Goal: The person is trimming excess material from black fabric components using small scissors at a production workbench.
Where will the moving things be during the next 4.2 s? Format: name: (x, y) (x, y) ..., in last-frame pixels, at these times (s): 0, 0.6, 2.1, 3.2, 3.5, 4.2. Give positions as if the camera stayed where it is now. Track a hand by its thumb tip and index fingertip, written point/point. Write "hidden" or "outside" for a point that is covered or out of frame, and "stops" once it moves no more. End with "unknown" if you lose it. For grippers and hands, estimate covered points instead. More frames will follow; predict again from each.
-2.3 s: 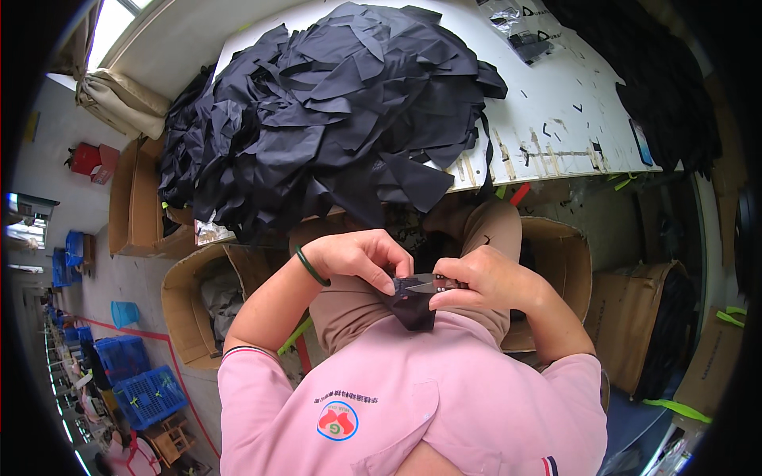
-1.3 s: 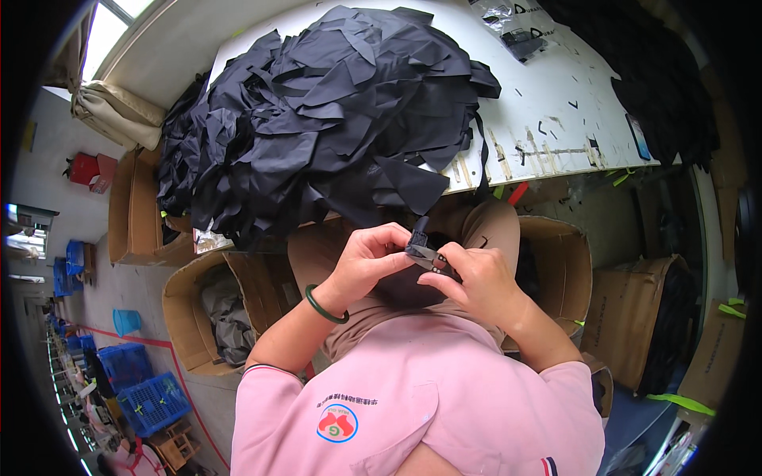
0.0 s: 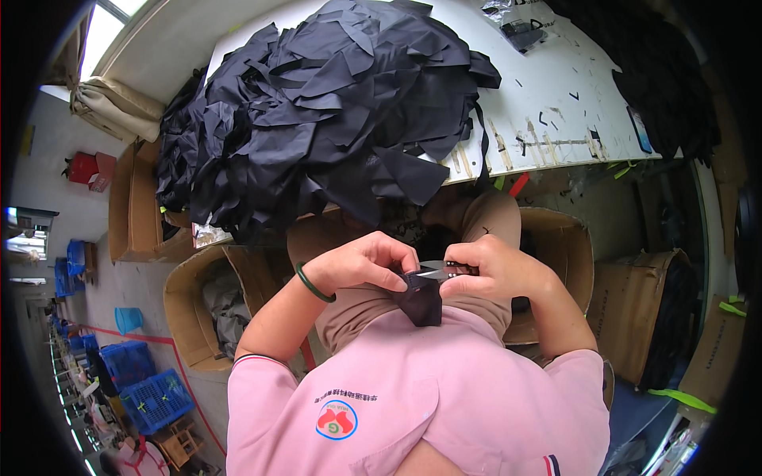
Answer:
small metal scissors: (448, 271) (435, 289) hidden (369, 124) (360, 121) outside
black fabric piece: (420, 300) (414, 310) (538, 246) hidden hidden hidden
black fabric piece: hidden hidden hidden (337, 157) (351, 168) (379, 101)
left hand: (405, 289)/(412, 285) (399, 304)/(409, 302) (326, 109)/(317, 86) (302, 97)/(303, 92) (349, 160)/(318, 136) (385, 216)/(376, 140)
right hand: (445, 291)/(462, 274) (436, 315)/(454, 290) (564, 310)/(565, 317) (353, 133)/(369, 94) (355, 124)/(354, 112) outside

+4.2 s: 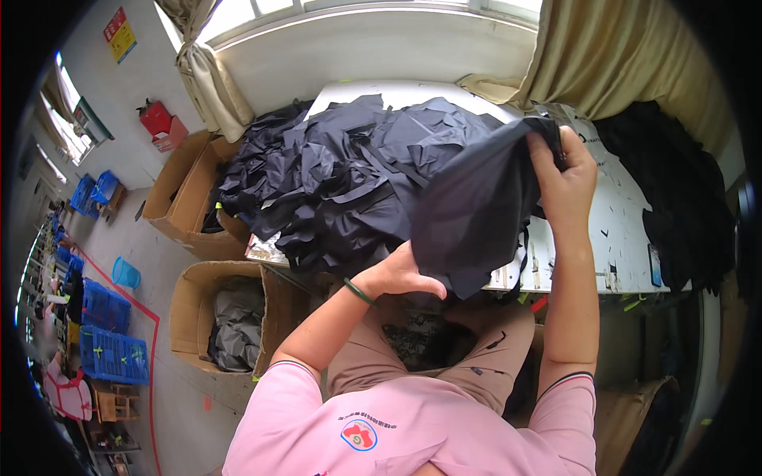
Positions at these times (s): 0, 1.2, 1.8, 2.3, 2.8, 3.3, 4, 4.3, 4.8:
small metal scissors: (560, 149) (511, 299) (486, 303) (483, 308) (483, 315) (481, 317) (487, 313) (475, 304) (464, 314)
black fabric piece: (474, 214) (456, 281) (453, 321) (456, 315) (457, 321) (464, 340) (457, 339) (456, 342) (443, 329)
left hand: (443, 298)/(453, 239) (418, 262)/(424, 256) (443, 309)/(446, 303) (447, 311)/(447, 286) (440, 310)/(449, 300) (446, 319)/(453, 310) (448, 329)/(454, 324) (441, 339)/(460, 327) (448, 312)/(450, 302)
right hand: (532, 135)/(540, 147) (497, 291)/(493, 295) (465, 304)/(475, 285) (461, 309)/(474, 297) (464, 321)/(472, 306) (463, 323)/(471, 314) (465, 323)/(475, 301) (459, 322)/(463, 298) (446, 314)/(466, 309)

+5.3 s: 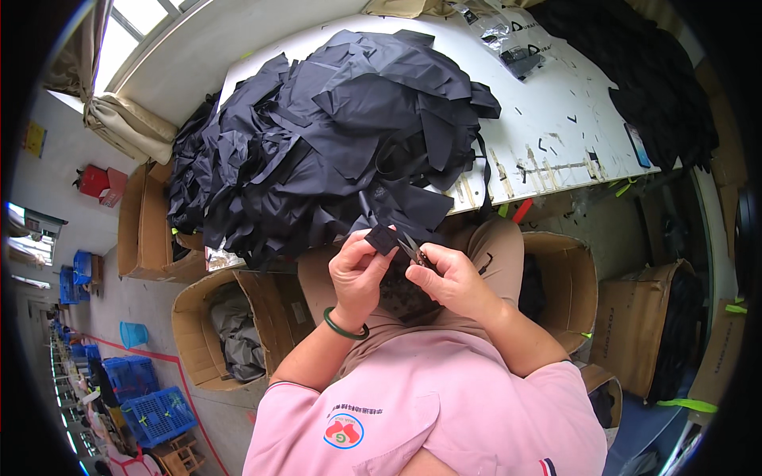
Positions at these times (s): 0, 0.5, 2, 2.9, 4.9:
small metal scissors: (416, 252) (415, 254) (435, 268) (444, 290) (440, 276)
black fabric piece: (393, 244) (398, 246) (415, 289) (414, 318) (421, 286)
left hand: (394, 251)/(390, 244) (401, 260)/(401, 252) (413, 288)/(418, 281) (399, 308)/(405, 305) (419, 281)/(426, 272)
right hand: (408, 271)/(424, 278) (399, 273)/(423, 266) (431, 293)/(453, 276) (443, 313)/(459, 295) (432, 300)/(455, 289)

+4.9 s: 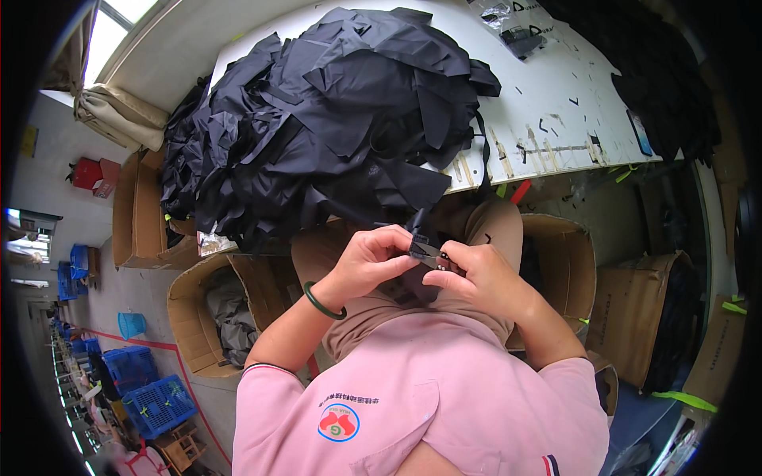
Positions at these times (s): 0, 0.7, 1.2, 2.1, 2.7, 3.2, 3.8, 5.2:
small metal scissors: (437, 258) (467, 247) (473, 215) (482, 163) (522, 208) (506, 237) (496, 215) (463, 238)
black fabric piece: (417, 268) (432, 271) (499, 262) hidden hidden hidden hidden hidden
black fabric piece: hidden hidden (355, 100) (403, 177) (446, 222) (417, 198) (412, 208) (439, 264)
left hand: (415, 263)/(422, 254) (440, 273)/(450, 262) (329, 86)/(294, 70) (352, 208)/(347, 204) (390, 244)/(394, 226) (382, 210)/(388, 191) (371, 228)/(354, 176) (415, 239)/(423, 234)
right hand: (428, 283)/(452, 271) (447, 266)/(456, 251) (570, 298)/(571, 304) (472, 153)/(469, 126) (503, 207)/(484, 212) (478, 235)/(465, 232) (475, 207)/(464, 207) (437, 245)/(442, 238)

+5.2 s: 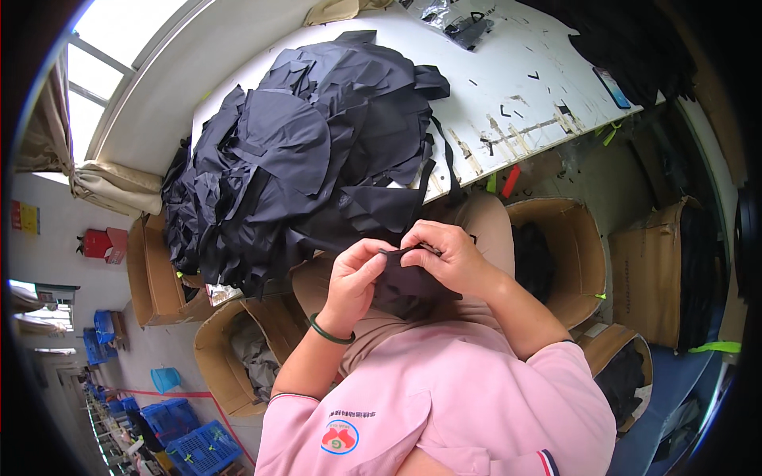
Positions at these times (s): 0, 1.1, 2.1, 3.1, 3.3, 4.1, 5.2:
small metal scissors: (429, 249) (417, 222) (390, 269) (406, 272) (405, 274) (417, 292) (416, 300)
black fabric piece: (411, 278) (390, 284) (372, 270) (395, 297) (396, 297) (396, 319) (401, 324)
left hand: (383, 260)/(390, 253) (370, 264)/(369, 259) (370, 272)/(366, 267) (382, 289)/(386, 282) (385, 294)/(390, 286) (373, 309)/(378, 306) (381, 320)/(387, 319)
right hand: (404, 261)/(408, 253) (402, 236)/(414, 215) (376, 287)/(391, 279) (400, 293)/(423, 278) (400, 295)/(423, 281) (417, 315)/(434, 293) (416, 324)/(432, 302)

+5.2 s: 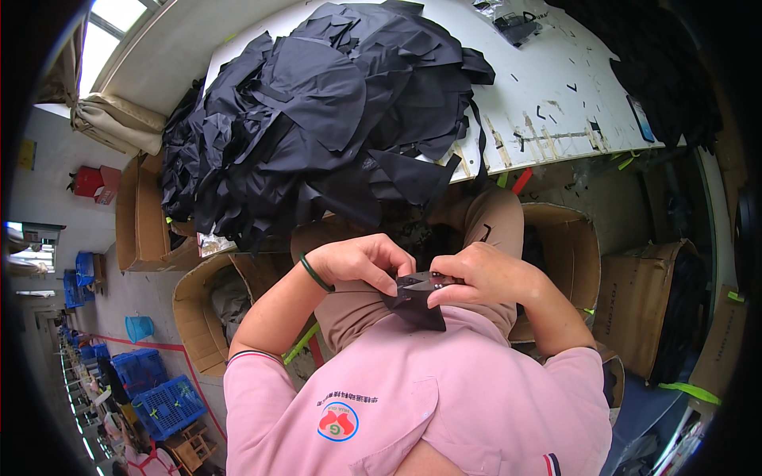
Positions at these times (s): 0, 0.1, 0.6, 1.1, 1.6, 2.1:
small metal scissors: (435, 281) (436, 281) (430, 283) (436, 256) (437, 251) (443, 255)
black fabric piece: (416, 303) (416, 303) (418, 305) (409, 264) (411, 264) (419, 265)
left hand: (396, 296)/(401, 296) (394, 294)/(399, 294) (398, 297)/(404, 297) (412, 250)/(417, 245) (414, 255)/(418, 250) (418, 259)/(419, 252)
right hand: (433, 305)/(448, 285) (435, 304)/(448, 283) (431, 306)/(449, 284) (427, 280)/(449, 262) (427, 273)/(450, 260) (433, 271)/(457, 265)

